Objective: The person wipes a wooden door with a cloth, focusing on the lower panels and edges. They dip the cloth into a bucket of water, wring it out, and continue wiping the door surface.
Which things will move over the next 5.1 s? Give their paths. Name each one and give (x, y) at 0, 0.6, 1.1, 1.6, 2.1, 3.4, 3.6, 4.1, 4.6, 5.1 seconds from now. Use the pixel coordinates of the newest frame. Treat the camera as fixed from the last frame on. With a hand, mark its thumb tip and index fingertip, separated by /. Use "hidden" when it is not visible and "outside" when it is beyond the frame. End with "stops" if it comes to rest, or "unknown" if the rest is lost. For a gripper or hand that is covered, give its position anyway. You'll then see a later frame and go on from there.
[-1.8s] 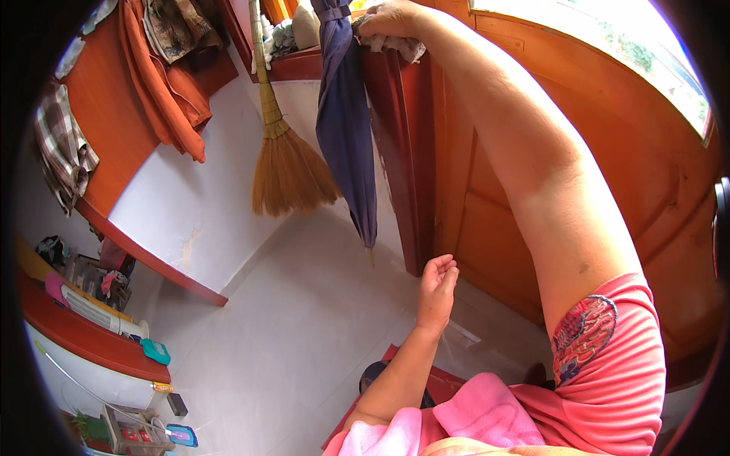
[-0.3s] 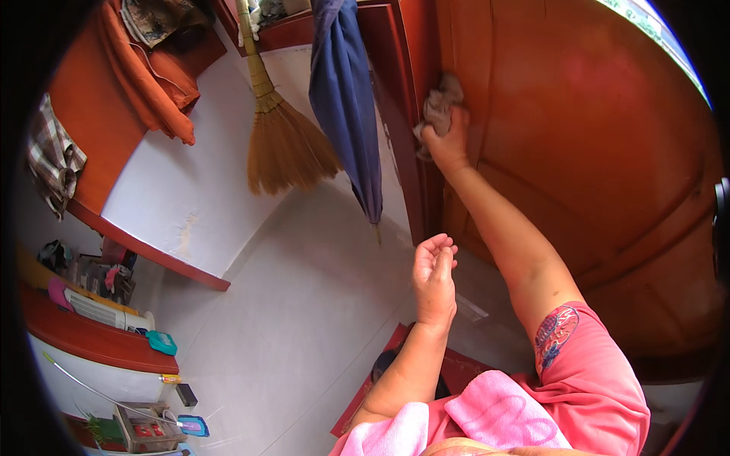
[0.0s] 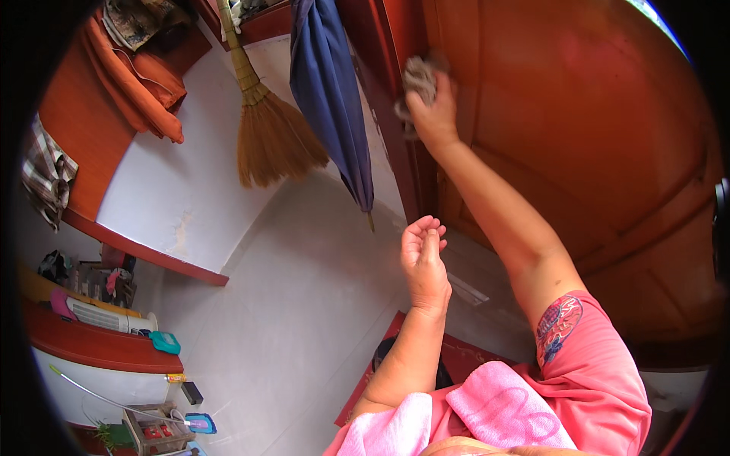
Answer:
gray cleaning cloth: (416, 85) (401, 68) (362, 50) (389, 135) (389, 142) (402, 143) (422, 172) (424, 231) (435, 241) (468, 250)
left hand: (434, 228)/(433, 218) (432, 227)/(431, 217) (434, 227)/(433, 216) (425, 225)/(425, 215) (426, 235)/(425, 224) (413, 260)/(412, 242) (381, 275)/(376, 252) (377, 282)/(372, 256) (417, 261)/(405, 246) (501, 301)/(490, 264)
right hand: (411, 91)/(428, 69) (404, 99)/(395, 75) (376, 54)/(367, 38) (406, 155)/(401, 152) (393, 146)/(388, 140) (417, 129)/(428, 99) (419, 175)/(436, 146) (431, 218)/(433, 213) (464, 225)/(441, 218) (479, 249)/(466, 246)

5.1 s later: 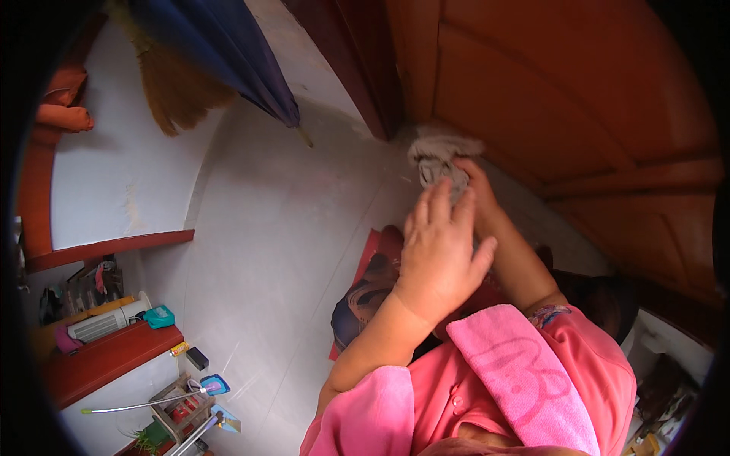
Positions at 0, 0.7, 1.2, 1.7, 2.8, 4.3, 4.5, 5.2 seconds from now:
gray cleaning cloth: (440, 160) (389, 145) (400, 133) (389, 150) (341, 82) (341, 20) outside outside
left hand: (488, 239)/(471, 188) (461, 271)/(447, 213) (463, 276)/(448, 221) (468, 279)/(456, 223) (459, 252)/(439, 203) (459, 220)/(441, 191) (462, 213)/(445, 187) (462, 195)/(443, 171)
right hand: (454, 158)/(437, 154) (392, 127)/(397, 126) (405, 115)/(405, 118) (392, 133)/(397, 135) (368, 72)/(353, 65) (341, 39)/(334, 5) outside unknown

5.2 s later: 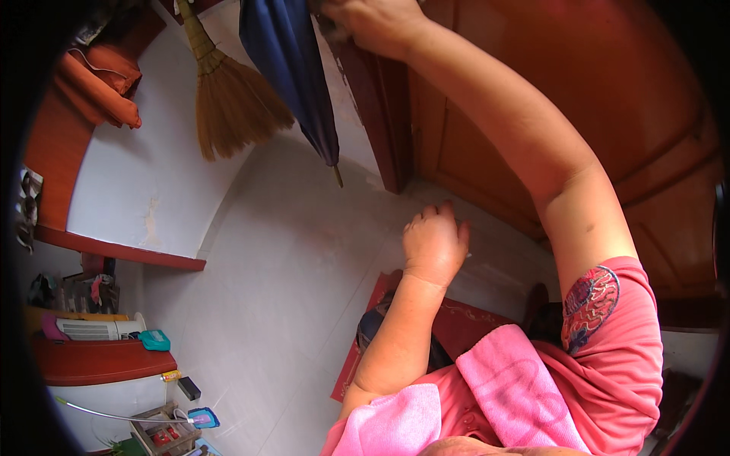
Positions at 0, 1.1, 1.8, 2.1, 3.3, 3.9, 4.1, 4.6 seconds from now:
gray cleaning cloth: (331, 21) outside outside outside (622, 233) (610, 348) (600, 350) (599, 347)
left hand: (463, 223)/(447, 206) (459, 216)/(442, 199) (477, 217)/(462, 200) (472, 213)/(457, 197) (493, 216)/(479, 197) (532, 273)/(526, 255) (566, 276)/(563, 258) (590, 277)/(589, 264)
right hand: outside outside outside outside (646, 229)/(635, 214) (625, 349)/(622, 343) (616, 353)/(613, 348) (616, 348)/(611, 346)

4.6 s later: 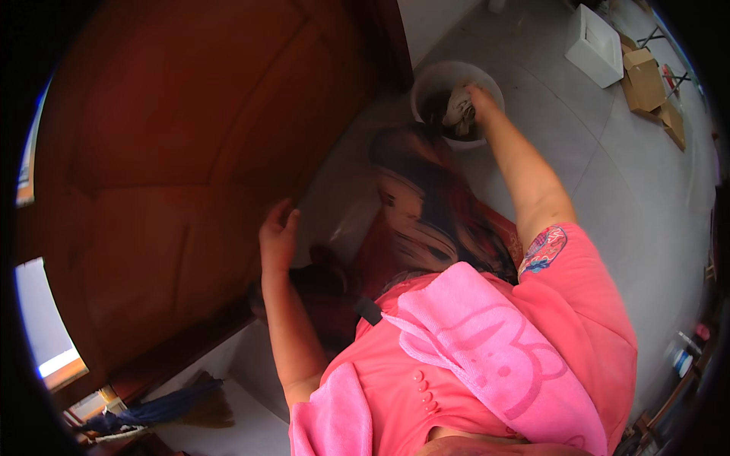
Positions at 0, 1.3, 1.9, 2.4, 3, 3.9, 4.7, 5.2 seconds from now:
left hand: (295, 212)/(288, 203) (469, 115)/(470, 117) (442, 103)/(449, 113) (453, 99)/(465, 100) (440, 101)/(446, 112) (449, 103)/(458, 104) (443, 103)/(445, 115) (440, 106)/(445, 116)
right hand: (466, 84)/(466, 86) (466, 122)/(470, 115) (456, 110)/(455, 112) (456, 98)/(464, 106) (458, 101)/(469, 107) (449, 97)/(453, 103) (466, 116)/(472, 115) (457, 113)/(461, 112)

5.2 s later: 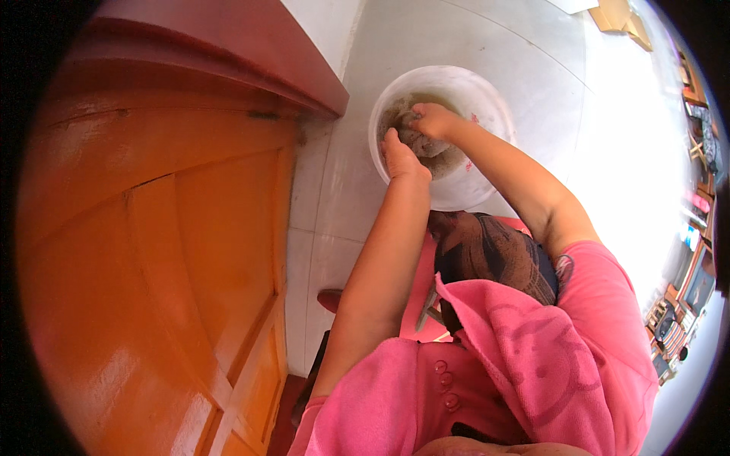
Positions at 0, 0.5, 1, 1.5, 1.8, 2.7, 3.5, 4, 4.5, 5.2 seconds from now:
gray cleaning cloth: (419, 135) (413, 135) (425, 139) (418, 141) (416, 138) (425, 142) (414, 138) (436, 143) (435, 145) (509, 103)
left hand: (386, 130)/(394, 131) (408, 123)/(417, 112) (394, 122)/(408, 120) (390, 129)/(393, 135) (384, 125)/(401, 116) (392, 121)/(406, 120) (382, 127)/(398, 127) (410, 118)/(427, 109) (401, 113)/(435, 106) (492, 62)/(489, 70)
right hand: (411, 124)/(413, 117) (407, 123)/(422, 127) (406, 110)/(418, 117) (431, 144)/(426, 135) (434, 139)/(411, 129) (404, 109)/(413, 114) (431, 133)/(411, 129) (430, 111)/(424, 107) (443, 118)/(445, 114) (538, 56)/(512, 59)

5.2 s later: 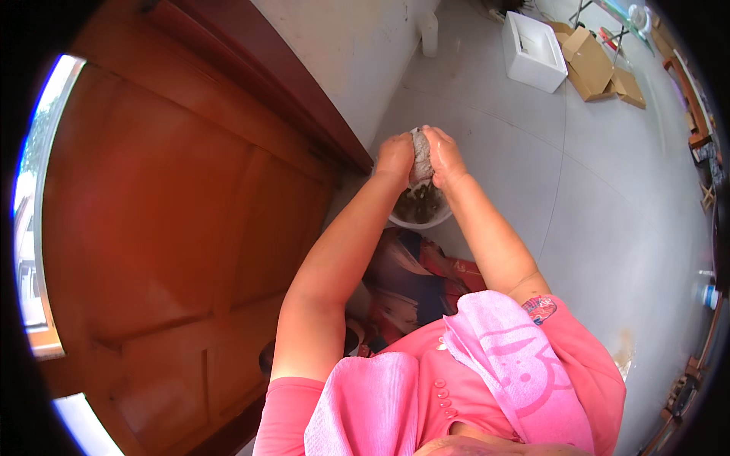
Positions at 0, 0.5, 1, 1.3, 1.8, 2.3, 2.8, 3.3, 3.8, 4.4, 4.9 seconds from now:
gray cleaning cloth: (420, 156) (422, 155) (404, 155) (413, 156) (407, 175) (408, 174) (411, 175) (403, 153) (403, 180) (400, 175) (399, 173)
left hand: (408, 134)/(416, 140) (405, 134)/(412, 146) (409, 150)/(401, 152) (413, 153)/(404, 153) (387, 153)/(398, 153) (392, 154)/(394, 156) (396, 158)/(395, 159) (384, 143)/(385, 144) (388, 156)/(401, 127) (387, 147)/(384, 146) (375, 152)/(378, 156)
right hand: (427, 125)/(417, 131) (427, 128)/(417, 134) (414, 145)/(403, 156) (410, 153)/(403, 165) (408, 198)/(392, 153) (405, 183)/(403, 159) (410, 198)/(403, 168) (404, 177)/(399, 155) (411, 178)/(394, 185) (392, 200)/(394, 195) (400, 190)/(407, 169)

